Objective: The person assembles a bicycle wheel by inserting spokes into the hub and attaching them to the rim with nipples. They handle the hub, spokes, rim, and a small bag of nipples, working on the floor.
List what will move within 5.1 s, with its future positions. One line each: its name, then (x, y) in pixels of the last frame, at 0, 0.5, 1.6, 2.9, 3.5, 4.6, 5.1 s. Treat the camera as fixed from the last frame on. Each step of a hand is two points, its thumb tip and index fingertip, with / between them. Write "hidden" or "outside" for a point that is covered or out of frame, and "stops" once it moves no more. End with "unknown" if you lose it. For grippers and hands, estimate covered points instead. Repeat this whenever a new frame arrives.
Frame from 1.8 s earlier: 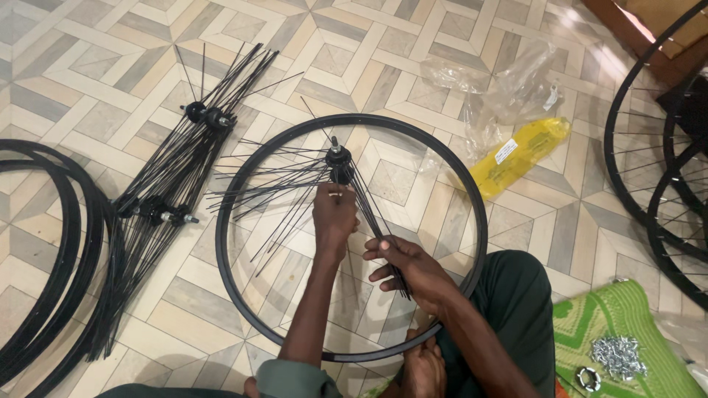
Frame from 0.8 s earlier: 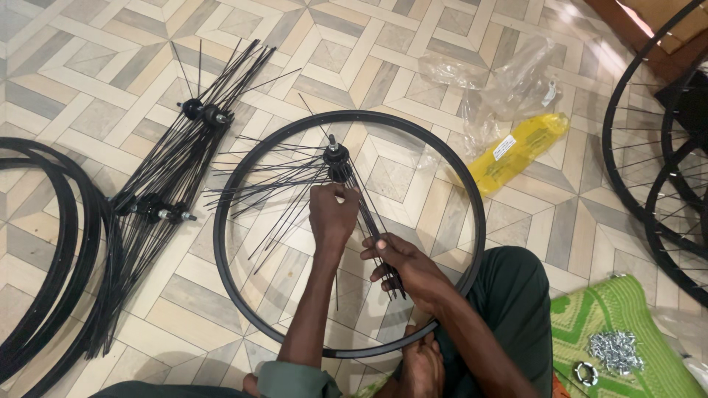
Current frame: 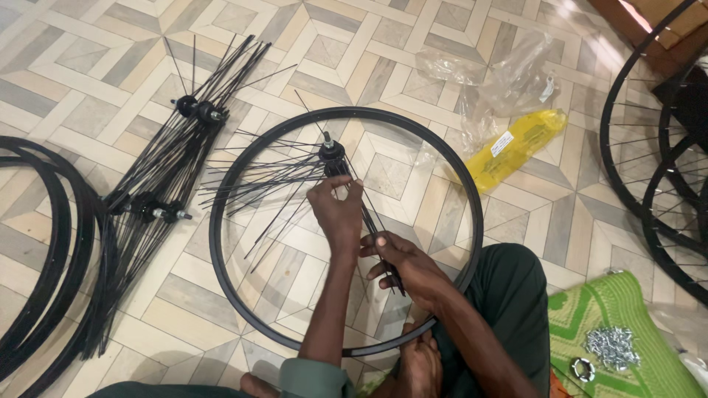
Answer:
black bicycle rim: (346, 231) (346, 231) (346, 231) (321, 230) (320, 228) stops
handful of silver spoke nipples: hidden hidden hidden hidden hidden (642, 372) (597, 311)
left hand: (356, 180)/(350, 181) (357, 189)/(352, 197) (357, 196)/(355, 187) (423, 213)/(432, 214) (442, 225)/(448, 230) (444, 225)/(451, 226) (447, 224)/(456, 232)
right hand: (379, 235)/(363, 247) (379, 235)/(362, 245) (415, 198)/(414, 187) (484, 222)/(482, 205) (610, 303)/(616, 283) (649, 376)/(655, 371) (626, 298)/(614, 292)

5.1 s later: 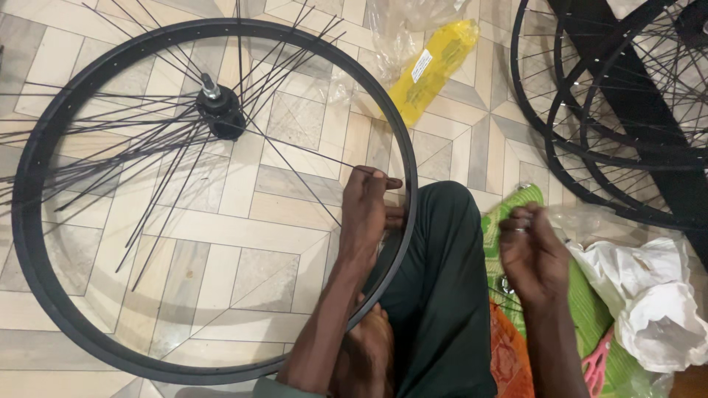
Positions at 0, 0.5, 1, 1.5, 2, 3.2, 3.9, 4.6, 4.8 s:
black bicycle rim: (215, 201) (201, 192) (188, 184) (196, 190) (187, 192) (179, 190) (176, 189) (185, 182) (187, 178)
black hub with spokes: (220, 112) (209, 115) (191, 123) (191, 123) (187, 124) (184, 124) stops
handful of silver spoke nipples: (519, 230) (440, 225) hidden hidden hidden hidden hidden (371, 182) (373, 182)
left hand: (378, 172)/(387, 178) (376, 170)/(382, 175) (364, 157)/(364, 160) (353, 163)/(356, 162) (349, 165)/(351, 163) (344, 165)/(348, 164) (343, 165)/(345, 164) (296, 192)/(255, 172) (304, 198)/(301, 201)
right hand: (542, 214)/(532, 210) (442, 200)/(431, 191) (385, 173)/(384, 167) (379, 165)/(377, 160) (369, 159)/(367, 159) (369, 153)/(361, 155) (368, 154)/(363, 148) (370, 144)/(353, 169) (371, 142)/(355, 167)

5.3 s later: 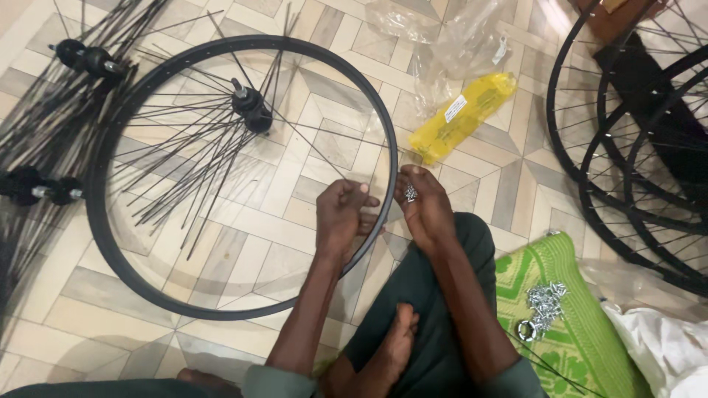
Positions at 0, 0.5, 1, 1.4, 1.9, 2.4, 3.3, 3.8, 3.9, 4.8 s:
black bicycle rim: (242, 177) (243, 167) (240, 170) (241, 166) (235, 176) (238, 170) stops
handful of silver spoke nipples: (410, 195) (424, 200) (425, 199) (426, 197) (423, 198) (421, 199) (418, 201) (414, 202) (413, 202) (406, 198)
left hand: (363, 184)/(366, 190) (375, 164)/(369, 168) (375, 161)/(373, 166) (376, 160)/(375, 166) (380, 156)/(378, 164) (376, 153)/(374, 162) (391, 163)/(385, 168) (388, 164)/(381, 169) (387, 165)/(380, 170) (378, 165)/(370, 171)
right hand: (414, 171)/(403, 171) (429, 176)/(426, 174) (431, 173)/(424, 177) (434, 172)/(424, 177) (433, 172)/(421, 179) (430, 172)/(419, 179) (423, 185)/(422, 182) (411, 184)/(411, 178) (410, 177)/(406, 174) (402, 177)/(399, 175)

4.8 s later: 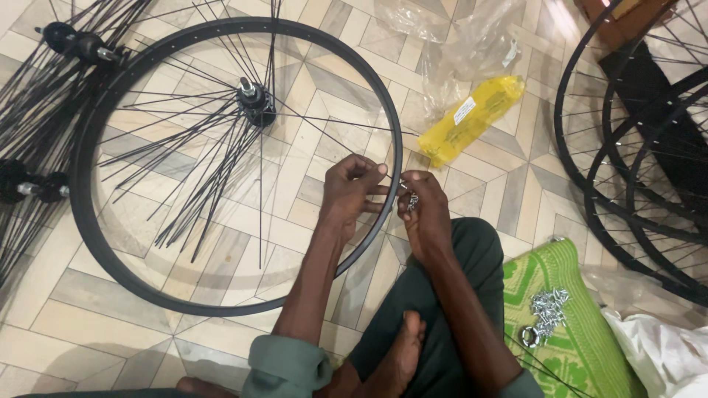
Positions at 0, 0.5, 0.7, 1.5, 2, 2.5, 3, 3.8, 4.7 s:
black bicycle rim: (237, 167) (247, 167) (257, 163) (256, 163) (257, 163) (257, 163) (254, 159) (244, 155) (243, 154)
black hub with spokes: (256, 104) (252, 102) (254, 103) (252, 102) (252, 104) (253, 104) (251, 103) (251, 94) (253, 88)
handful of silver spoke nipples: (413, 201) (393, 218) hidden hidden hidden hidden (401, 199) (423, 184) (420, 196)
left hand: (385, 167)/(377, 173) (375, 161)/(370, 170) (315, 145)/(309, 147) (278, 145)/(283, 142) (232, 150)/(254, 162) (256, 187)/(254, 171) (357, 194)/(361, 199) (379, 154)/(377, 159) (382, 148)/(377, 156)
right hand: (409, 180)/(406, 178) (384, 193)/(375, 190) (387, 192)/(381, 183) (386, 186)/(380, 179) (387, 186)/(380, 178) (390, 185)/(382, 177) (396, 172)/(381, 170) (430, 172)/(425, 161) (421, 172)/(418, 171)

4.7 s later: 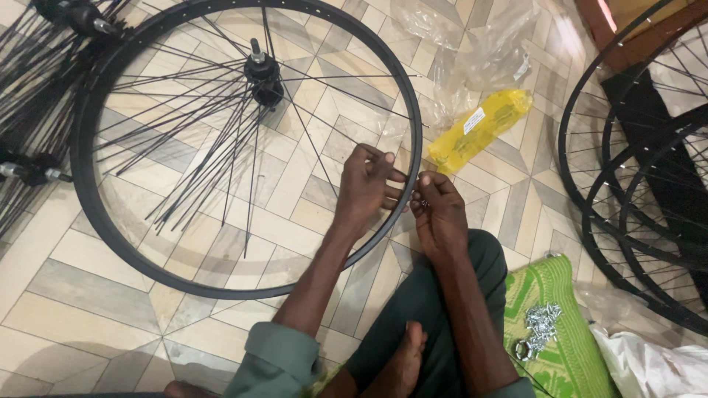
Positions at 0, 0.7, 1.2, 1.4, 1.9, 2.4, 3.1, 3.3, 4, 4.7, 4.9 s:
black hub with spokes: (263, 80) (268, 77) (271, 79) (273, 79) (274, 92) (272, 94) (271, 92) (269, 93) (269, 92) (272, 82) (272, 81)
handful of silver spoke nipples: (425, 203) (430, 199) (430, 199) (426, 201) hidden hidden (427, 197) (422, 203) (423, 196) (436, 191) (439, 193)
left hand: (392, 153)/(386, 160) (399, 151)/(394, 160) (406, 148)/(401, 158) (408, 154)/(403, 164) (412, 160)/(405, 173) (408, 166)/(401, 176) (406, 165)/(398, 180) (406, 164)/(398, 179) (384, 211)/(382, 217) (398, 162)/(395, 171) (396, 161)/(392, 172)
right hand: (427, 179)/(424, 178) (437, 179)/(428, 171) (437, 177)/(432, 173) (432, 179)/(428, 173) (433, 182)/(435, 173) (439, 170)/(421, 171) (425, 171)/(420, 171) (434, 171)/(415, 175) (431, 163)/(407, 171) (446, 182)/(434, 168) (450, 177)/(441, 168)

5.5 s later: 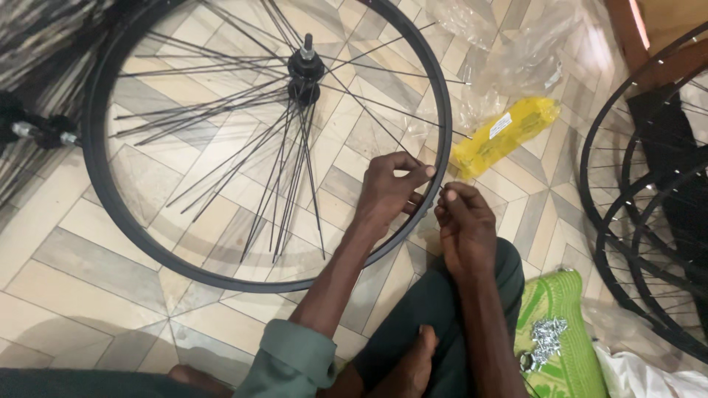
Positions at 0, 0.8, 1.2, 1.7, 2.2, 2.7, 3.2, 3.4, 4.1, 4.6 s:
black bicycle rim: (268, 127) (268, 132) (264, 129) (263, 133) (272, 134) (280, 134) (287, 135) stops
black hub with spokes: (304, 76) (304, 77) (302, 77) (300, 76) (299, 75) (301, 79) (289, 79) (297, 80) (291, 82) (291, 83)
left hand: (434, 169)/(427, 176) (428, 170)/(421, 179) (426, 172)/(419, 179) (423, 171)/(416, 181) (420, 170)/(414, 177) (345, 128)/(338, 119) (251, 91)/(252, 70) (283, 109)/(277, 73) (286, 165)/(292, 119) (275, 152)/(276, 149)
right hand: (453, 194)/(452, 186) (441, 196)/(439, 187) (450, 180)/(434, 180) (443, 185)/(438, 183) (446, 185)/(436, 183) (415, 189)/(415, 188) (419, 190)/(418, 183) stops

